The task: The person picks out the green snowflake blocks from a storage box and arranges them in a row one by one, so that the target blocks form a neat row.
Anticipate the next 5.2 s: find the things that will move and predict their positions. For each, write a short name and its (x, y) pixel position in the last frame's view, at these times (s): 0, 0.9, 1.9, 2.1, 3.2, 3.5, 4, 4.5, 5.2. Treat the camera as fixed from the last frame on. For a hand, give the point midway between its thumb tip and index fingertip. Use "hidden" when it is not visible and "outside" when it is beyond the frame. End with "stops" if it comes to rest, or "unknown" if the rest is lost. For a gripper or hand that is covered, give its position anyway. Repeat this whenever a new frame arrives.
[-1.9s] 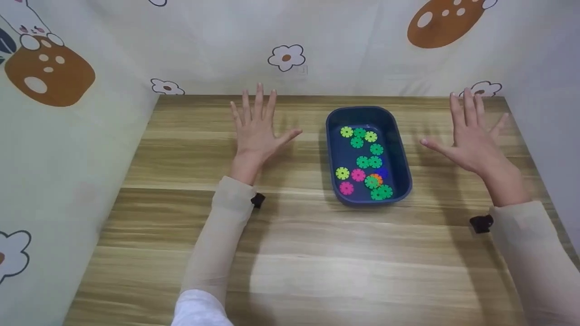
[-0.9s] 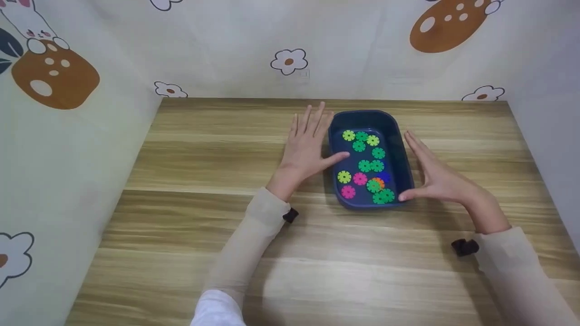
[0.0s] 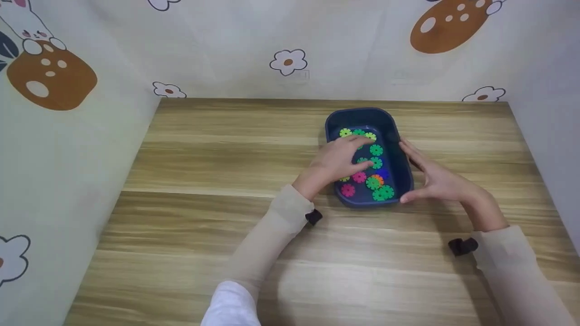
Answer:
green snowflake block: (373, 182) (374, 181) (383, 170) (384, 163) (316, 120) (302, 121) (295, 127) (296, 133) (295, 135)
left hand: (370, 155) (369, 182) (380, 167) (380, 160) (309, 119) (295, 121) (288, 127) (288, 133) (285, 131)

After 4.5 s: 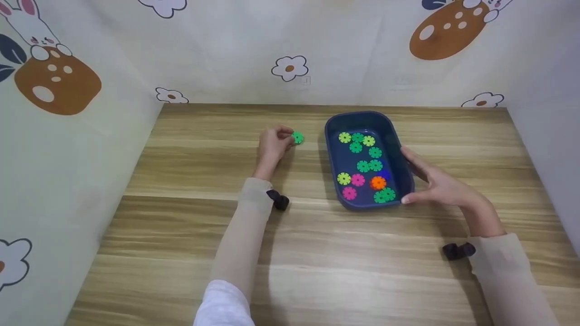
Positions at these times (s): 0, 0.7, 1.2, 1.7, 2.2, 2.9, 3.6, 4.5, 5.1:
green snowflake block: (388, 195) (388, 195) (388, 195) (388, 195) (388, 195) (388, 195) (388, 195) (385, 189) (392, 180)
left hand: (289, 138) (286, 136) (295, 128) (311, 128) (338, 133) (377, 155) (386, 188) (381, 199) (394, 179)

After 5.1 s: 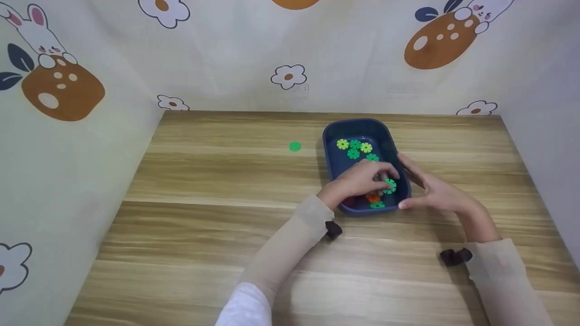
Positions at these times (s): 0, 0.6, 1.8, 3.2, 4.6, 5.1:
green snowflake block: (389, 186) (378, 156) (291, 127) (284, 144) hidden (285, 147)
left hand: (391, 185) (374, 156) (287, 129) (278, 147) (312, 140) (344, 149)

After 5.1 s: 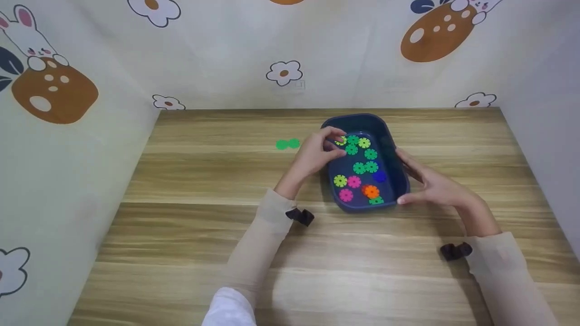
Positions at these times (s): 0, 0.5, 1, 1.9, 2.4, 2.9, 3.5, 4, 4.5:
green snowflake block: (376, 201) (376, 201) (376, 201) (379, 193) (382, 179) (379, 165) (349, 143) (313, 127) (281, 125)
left hand: (342, 146) (373, 169) (376, 197) (376, 195) (380, 179) (377, 165) (346, 142) (308, 126) (277, 123)

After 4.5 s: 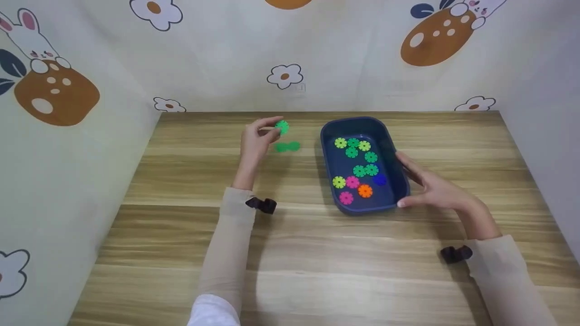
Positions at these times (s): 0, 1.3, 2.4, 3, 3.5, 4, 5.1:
green snowflake block: (282, 128) (268, 145) (272, 149) stops
green snowflake block: (372, 170) (372, 170) (372, 170) (372, 170) (372, 170) (372, 170) (376, 181)
left hand: (278, 126) (263, 145) (270, 137) (318, 135) (356, 147) (372, 158) (371, 181)

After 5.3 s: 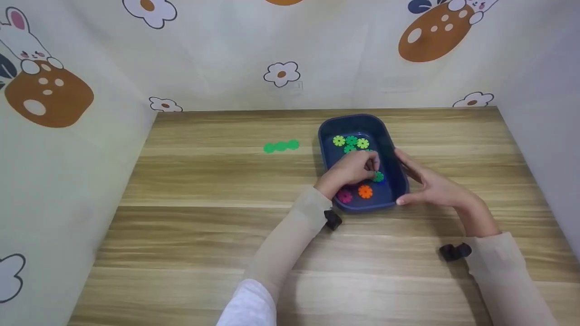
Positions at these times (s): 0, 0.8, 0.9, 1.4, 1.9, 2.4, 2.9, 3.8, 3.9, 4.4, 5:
green snowflake block: (377, 177) (382, 167) (384, 162) (339, 133) (274, 128) (252, 146) (259, 148) stops
left hand: (372, 176) (379, 164) (378, 159) (331, 132) (267, 128) (245, 145) (250, 149) (270, 133) (276, 133) (307, 133) (340, 142)

